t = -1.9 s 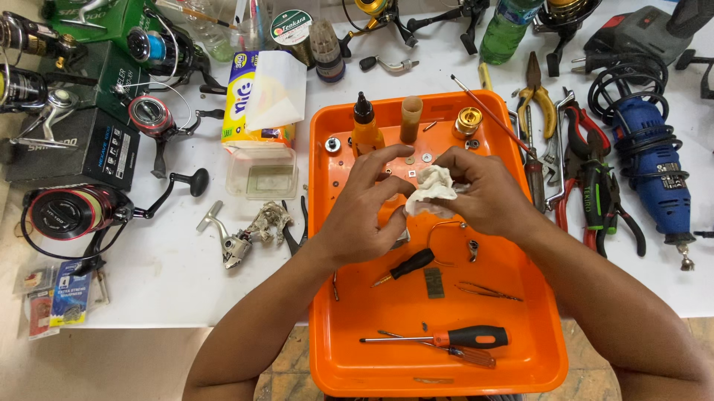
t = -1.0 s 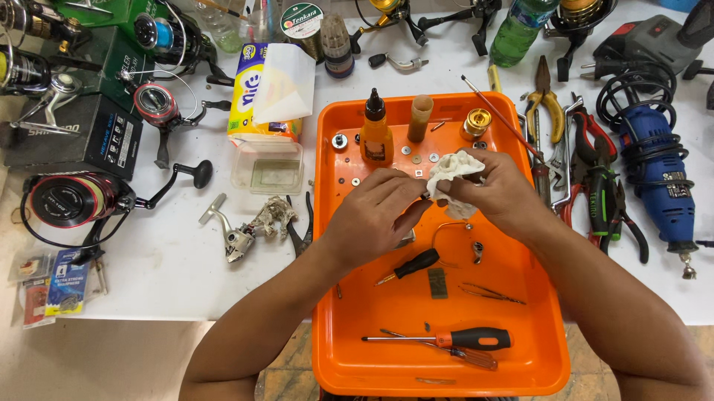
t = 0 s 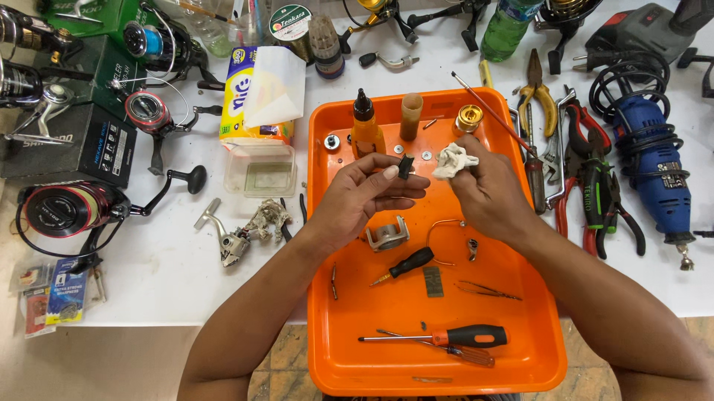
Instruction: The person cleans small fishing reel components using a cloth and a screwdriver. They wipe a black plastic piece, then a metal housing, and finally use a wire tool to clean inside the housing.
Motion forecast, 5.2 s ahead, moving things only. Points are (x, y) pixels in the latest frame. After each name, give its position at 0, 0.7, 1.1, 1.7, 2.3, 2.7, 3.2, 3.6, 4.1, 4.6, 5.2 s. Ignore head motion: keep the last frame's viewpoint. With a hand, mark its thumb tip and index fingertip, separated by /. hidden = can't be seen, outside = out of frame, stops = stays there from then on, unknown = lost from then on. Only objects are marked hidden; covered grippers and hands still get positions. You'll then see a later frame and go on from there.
small black plastic reel part: (405, 167) (416, 178) (418, 180) (420, 182) (423, 183) (419, 182) (416, 185) (413, 188) (395, 166) (396, 172) (408, 203)
crumpled white tissue: (453, 162) (431, 186) (431, 188) (437, 185) (448, 163) (429, 179) (430, 203) (458, 204) (446, 199) stops
black and orange screwdriver with gold shaft: (407, 264) (407, 264) (407, 264) (407, 264) (407, 264) (407, 264) (407, 264) (407, 264) (396, 271) (431, 242) (499, 189)
left hand: (393, 170)/(406, 166) (409, 187)/(415, 178) (410, 188)/(417, 181) (409, 191)/(419, 187) (415, 195)/(421, 182) (410, 191)/(415, 185) (415, 205)/(418, 199) (402, 193)/(401, 200) (389, 174)/(388, 180) (389, 180)/(387, 188) (400, 210)/(391, 220)
right hand: (459, 167)/(452, 170) (433, 193)/(427, 179) (433, 195)/(425, 181) (428, 191)/(423, 162) (434, 169)/(432, 175) (447, 169)/(442, 167) (433, 192)/(428, 185) (465, 197)/(467, 188) (408, 273)/(407, 277) (428, 243)/(405, 229) (476, 211)/(456, 199)

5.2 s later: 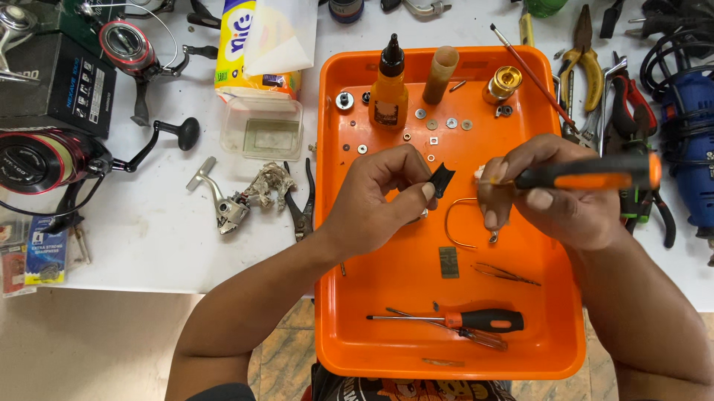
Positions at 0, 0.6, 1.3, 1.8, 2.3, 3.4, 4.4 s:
small black plastic reel part: (441, 179) (450, 187) (447, 184) (447, 185) (447, 184) (439, 160) (447, 174)
crumpled white tissue: (483, 174) (483, 174) (483, 174) (483, 174) (483, 174) (493, 188) (474, 200)
black and orange screwdriver with gold shaft: (575, 176) (534, 192) (525, 193) (529, 184) (517, 178) (516, 183) (566, 173)
left hand: (429, 187)/(419, 198) (434, 197)/(436, 198) (435, 194)/(431, 198) (432, 196)/(431, 197) (435, 195)/(433, 196) (428, 170)/(434, 170) (435, 184)/(443, 181)
right hand: (528, 197)/(503, 180) (481, 206)/(471, 190) (468, 202)/(463, 187) (471, 195)/(468, 182) (467, 191)/(455, 186) (525, 195)/(492, 174) (539, 151)/(517, 107)

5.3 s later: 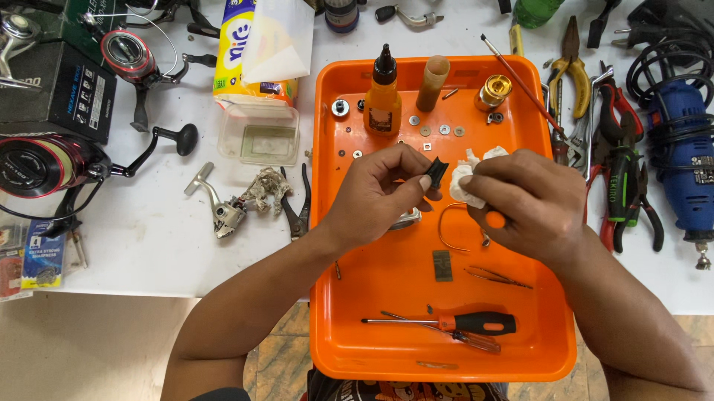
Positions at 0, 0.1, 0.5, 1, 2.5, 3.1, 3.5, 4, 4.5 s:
crumpled white tissue: (471, 178) (471, 170) (472, 173) (447, 177) (448, 179) stops
black and orange screwdriver with gold shaft: (494, 216) (493, 215) (487, 211) (477, 221) (521, 192) (516, 194) (516, 197) (514, 205) (525, 201)
left hand: (426, 180)/(425, 186) (431, 184)/(424, 191) (432, 188)/(425, 195) (430, 191)/(425, 198) (433, 194)/(436, 192) (433, 192)/(422, 199) (439, 194)/(434, 194) (431, 189)/(428, 192) (432, 187)/(424, 194)
right hand: (475, 188)/(467, 185) (463, 191)/(456, 186) (461, 198)/(449, 199) (451, 218)/(446, 197) (500, 182)/(489, 185) (493, 184)/(487, 181) (491, 186)/(491, 183) (481, 194)/(484, 187) (507, 194)/(500, 183)

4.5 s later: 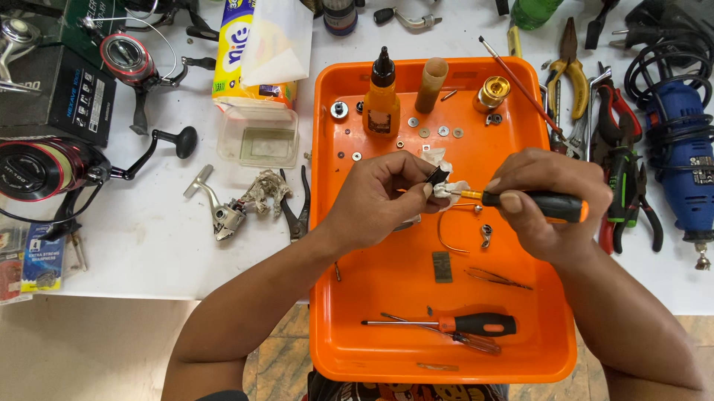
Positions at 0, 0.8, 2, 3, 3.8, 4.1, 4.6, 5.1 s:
black and orange screwdriver with gold shaft: (524, 203) (513, 206) (515, 201) (524, 200) (516, 204) (514, 202) (514, 206) (510, 203)
right hand: (506, 197)/(499, 186) (484, 197)/(486, 188) (490, 190)/(491, 190) (501, 194)/(499, 182) (496, 197)/(488, 186) (491, 194)/(482, 186) (488, 205)/(486, 189) (486, 198)/(484, 188)

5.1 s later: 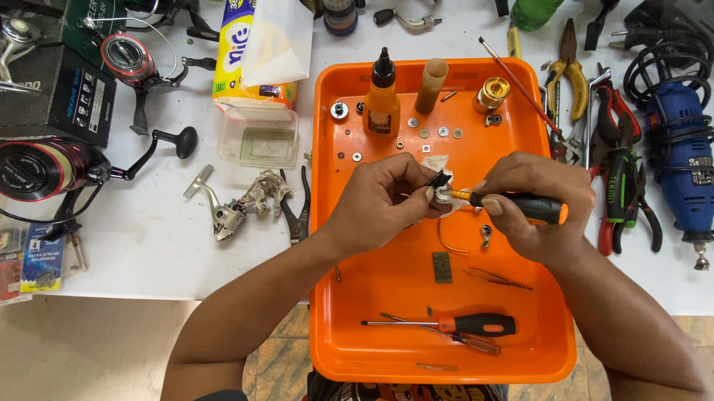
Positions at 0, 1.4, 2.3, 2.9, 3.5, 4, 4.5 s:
right hand: (486, 199)/(485, 189) (508, 206)/(492, 189) (508, 199)/(487, 191) (489, 199)/(483, 189) (482, 202)/(480, 194) (499, 185)/(483, 187) (484, 197)/(486, 191)

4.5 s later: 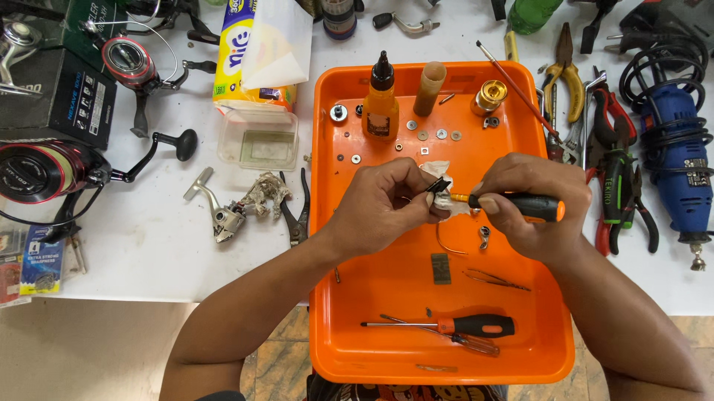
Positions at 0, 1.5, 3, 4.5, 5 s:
right hand: (481, 198)/(484, 192) (495, 192)/(483, 189) (500, 184)/(483, 183) (496, 188)/(482, 187) (496, 190)/(483, 187)

